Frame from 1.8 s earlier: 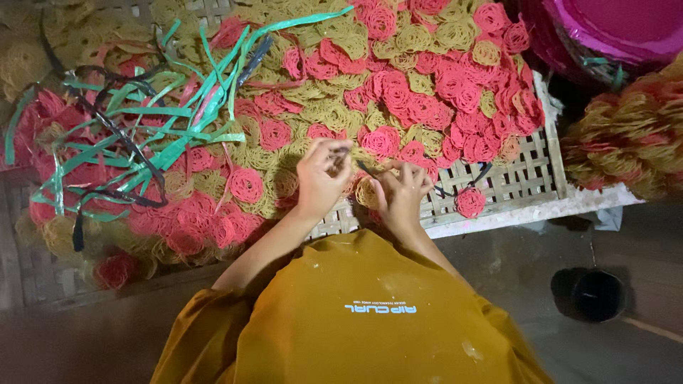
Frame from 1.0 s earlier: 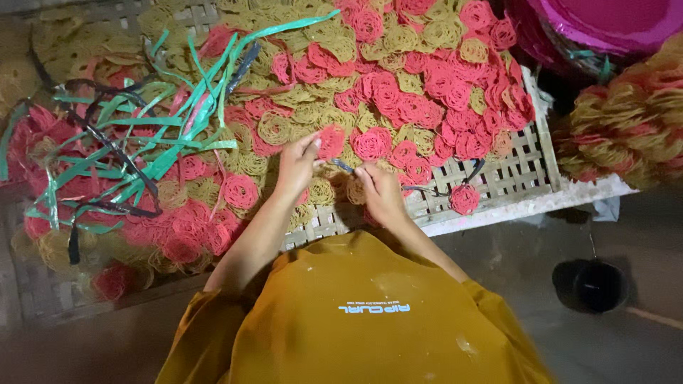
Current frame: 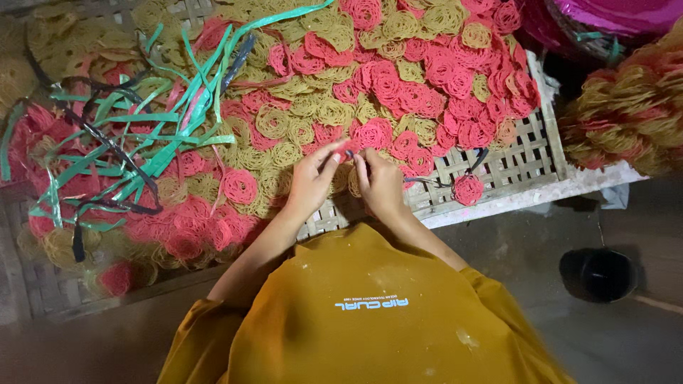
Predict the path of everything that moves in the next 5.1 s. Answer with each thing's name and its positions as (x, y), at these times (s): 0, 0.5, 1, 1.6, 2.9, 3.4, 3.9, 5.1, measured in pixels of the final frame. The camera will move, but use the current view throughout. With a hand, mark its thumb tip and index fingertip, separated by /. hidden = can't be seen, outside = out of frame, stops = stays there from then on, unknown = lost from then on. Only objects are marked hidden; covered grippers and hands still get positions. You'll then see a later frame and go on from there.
black plastic threading strip: (351, 156) (382, 154) (389, 148) (350, 148) (355, 151) (358, 154) (360, 159) (375, 156)
pink noodle cracker: (345, 150) (373, 178) (371, 179) hidden hidden hidden hidden hidden
pink noodle cracker: hidden hidden (356, 124) (331, 142) (337, 140) (335, 143) (342, 141) (359, 180)
left hand: (338, 157)/(347, 143) (375, 167)/(377, 163) (358, 134)/(358, 122) (326, 145)/(330, 130) (330, 154)/(330, 140) (329, 156)/(332, 139) (333, 157)/(336, 136) (288, 135)/(276, 111)
right hand: (356, 157)/(359, 159) (386, 171)/(384, 152) (387, 154)/(384, 149) (349, 150)/(350, 145) (341, 146)/(347, 149) (342, 148)/(344, 146) (345, 150)/(346, 146) (362, 152)/(363, 150)

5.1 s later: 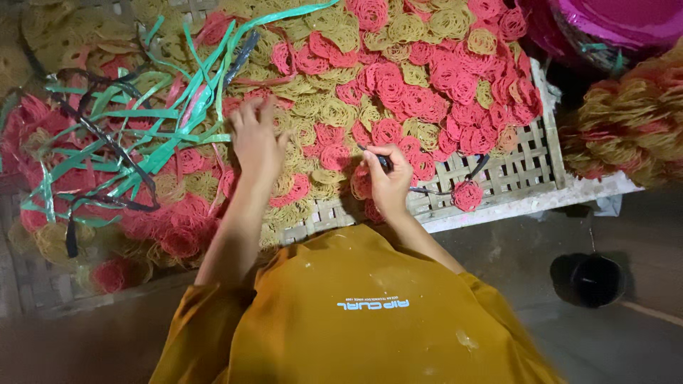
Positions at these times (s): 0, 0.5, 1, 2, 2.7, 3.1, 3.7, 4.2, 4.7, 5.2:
black plastic threading strip: (379, 159) (367, 161) (358, 156) (357, 164) (353, 161) (355, 168) (363, 162) (370, 156) (373, 147) (357, 151)
pink noodle cracker: hidden hidden (328, 142) (362, 181) (357, 182) (351, 184) (353, 184) hidden hidden hidden
yellow noodle cracker: hidden hidden hidden hidden (322, 154) (339, 152) (355, 154) (361, 182) (365, 178) (356, 180)
yellow noodle cracker: hidden hidden hidden hidden hidden hidden hidden hidden (341, 125) (341, 140)
left hand: (291, 134)/(279, 109) (255, 107)/(258, 89) (311, 136)/(321, 133) (341, 155)/(351, 148) (307, 155)/(314, 146) (319, 150)/(328, 144) (339, 161)/(350, 150) (361, 153)/(371, 139) (332, 144)/(338, 140) (333, 146)/(333, 145)
right hand: (366, 154)/(367, 153) (354, 157)/(356, 156) (347, 153)/(349, 150) (387, 178)/(372, 169) (360, 163)/(361, 160) (347, 167)/(352, 165) (357, 160)/(363, 148) (372, 163)/(371, 153) (377, 151)/(377, 153) (357, 150)/(360, 152)

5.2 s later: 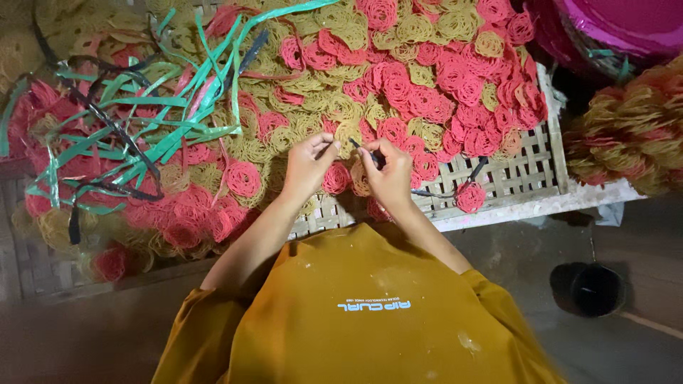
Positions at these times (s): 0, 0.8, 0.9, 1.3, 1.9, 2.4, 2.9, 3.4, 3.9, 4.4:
black plastic threading strip: (363, 149) (368, 153) (368, 155) (372, 159) (363, 159) (375, 147) (370, 139) (361, 142) (367, 150) (375, 142)
yellow noodle cracker: (347, 139) (352, 143) (353, 144) (357, 149) (362, 156) (361, 173) (363, 171) (360, 171) hidden hidden
yellow noodle cracker: hidden hidden hidden hidden hidden hidden hidden (349, 118) (358, 141) (356, 174)
left hand: (339, 145)/(339, 144) (346, 152)/(347, 141) (347, 155)/(346, 143) (350, 158)/(350, 149) (348, 159)/(351, 154) (371, 140)/(377, 132) (329, 113)/(348, 97) (337, 115)/(339, 107) (344, 144)/(357, 135) (368, 134)/(375, 119)
right hand: (362, 148)/(366, 151) (363, 151)/(367, 148) (363, 152)/(367, 149) (362, 155)/(366, 152) (364, 162)/(368, 148) (375, 156)/(374, 150) (373, 147)/(371, 143) (367, 146)/(368, 146) (359, 150)/(361, 148) (376, 153)/(372, 149)

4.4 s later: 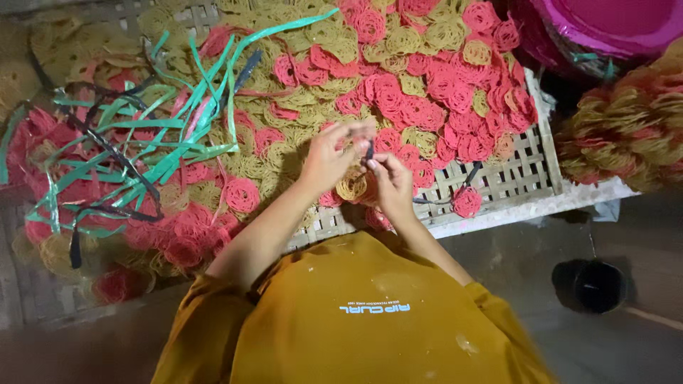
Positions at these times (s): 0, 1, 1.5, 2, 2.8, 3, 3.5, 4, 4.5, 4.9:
black plastic threading strip: (369, 151) (342, 155) (354, 163) (355, 174) (341, 159) (343, 163) (354, 165) (347, 155) (344, 157) (332, 165)
yellow noodle cracker: hidden (326, 138) (350, 151) (349, 181) (346, 185) (344, 186) hidden hidden hidden hidden
yellow noodle cracker: hidden hidden hidden hidden (328, 155) (332, 152) (340, 159) (344, 182) (346, 185) (341, 187)
left hand: (362, 144)/(368, 129) (316, 134)/(327, 128) (333, 156)/(348, 142) (303, 155)/(300, 129) (319, 162)/(322, 146) (324, 164)/(327, 151) (328, 168)/(336, 157) (331, 151)/(343, 138) (308, 155)/(310, 130) (300, 139)/(308, 126)
right hand: (371, 162)/(366, 159) (344, 157)/(346, 156) (359, 155)/(357, 151) (361, 166)/(353, 164) (343, 160)/(346, 162) (342, 160)/(347, 162) (343, 163)/(346, 163) (352, 164)/(348, 164) (347, 164)/(345, 162) (338, 167)/(341, 167)

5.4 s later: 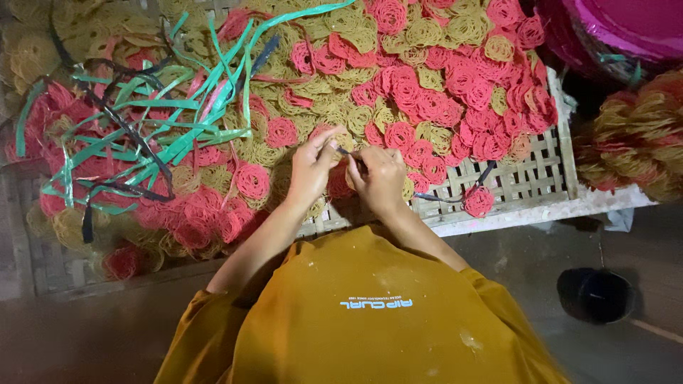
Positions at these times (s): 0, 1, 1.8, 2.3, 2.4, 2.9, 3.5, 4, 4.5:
black plastic threading strip: (346, 153) (358, 160) (365, 168) (351, 144) (348, 144) (360, 155) (354, 152) (385, 150) (371, 149)
yellow noodle cracker: (340, 144) (356, 167) (354, 178) (353, 177) (351, 176) hidden hidden hidden hidden
yellow noodle cracker: hidden hidden hidden (338, 126) (340, 137) (352, 154) (355, 177) (365, 173) (362, 171)
left hand: (334, 143)/(343, 129) (350, 165)/(360, 153) (312, 114)/(324, 98) (328, 132)/(325, 124) (332, 140)/(329, 130) (345, 155)/(353, 144) (360, 159)/(365, 149) (342, 134)/(342, 104) (316, 106)/(316, 107)
right hand: (349, 159)/(356, 158) (362, 165)/(363, 164) (364, 165)/(362, 161) (356, 149)/(359, 148) (355, 148)/(358, 148) (360, 156)/(361, 153) (362, 164)/(358, 147) (382, 156)/(379, 133) (368, 150)/(368, 147)

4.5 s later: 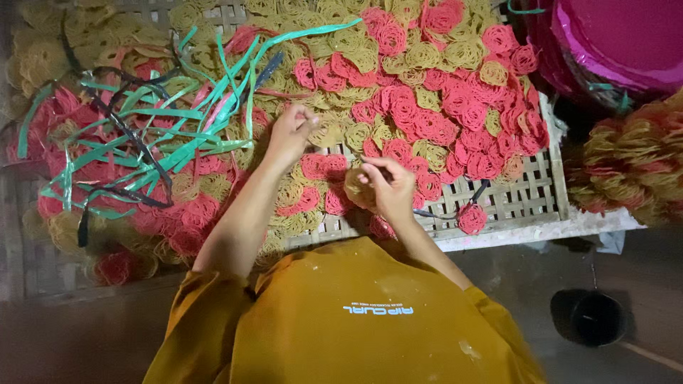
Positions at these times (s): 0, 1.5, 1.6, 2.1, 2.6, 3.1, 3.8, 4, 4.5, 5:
black plastic threading strip: (369, 164) (376, 160) (372, 160) (343, 160) (356, 167) (350, 161) (363, 157) (347, 162) (350, 164) (409, 188)
yellow noodle cracker: (324, 130) (360, 181) (357, 180) (352, 184) hidden hidden hidden hidden hidden hidden
pink noodle cracker: hidden hidden (285, 141) (327, 152) (342, 158) (351, 171) (357, 179) hidden hidden hidden
pink noodle cracker: hidden hidden hidden hidden hidden hidden (330, 152) (318, 146) (337, 153) (347, 180)
left hand: (318, 121)/(318, 122) (281, 157)/(297, 125) (272, 157)/(286, 126) (314, 151)/(317, 143) (330, 163)/(335, 152) (348, 161)/(351, 156) (313, 157)/(321, 151) (314, 145)/(322, 136) (332, 158)/(339, 142) (335, 174)/(343, 168)
right hand: (366, 166)/(366, 162) (371, 167)/(370, 164) (367, 166)/(367, 163) (350, 165)/(352, 164) (351, 165)/(356, 165) (375, 162)/(373, 153) (367, 164)/(363, 163) (352, 168)/(356, 168) (345, 164)/(350, 164) (407, 196)/(407, 186)

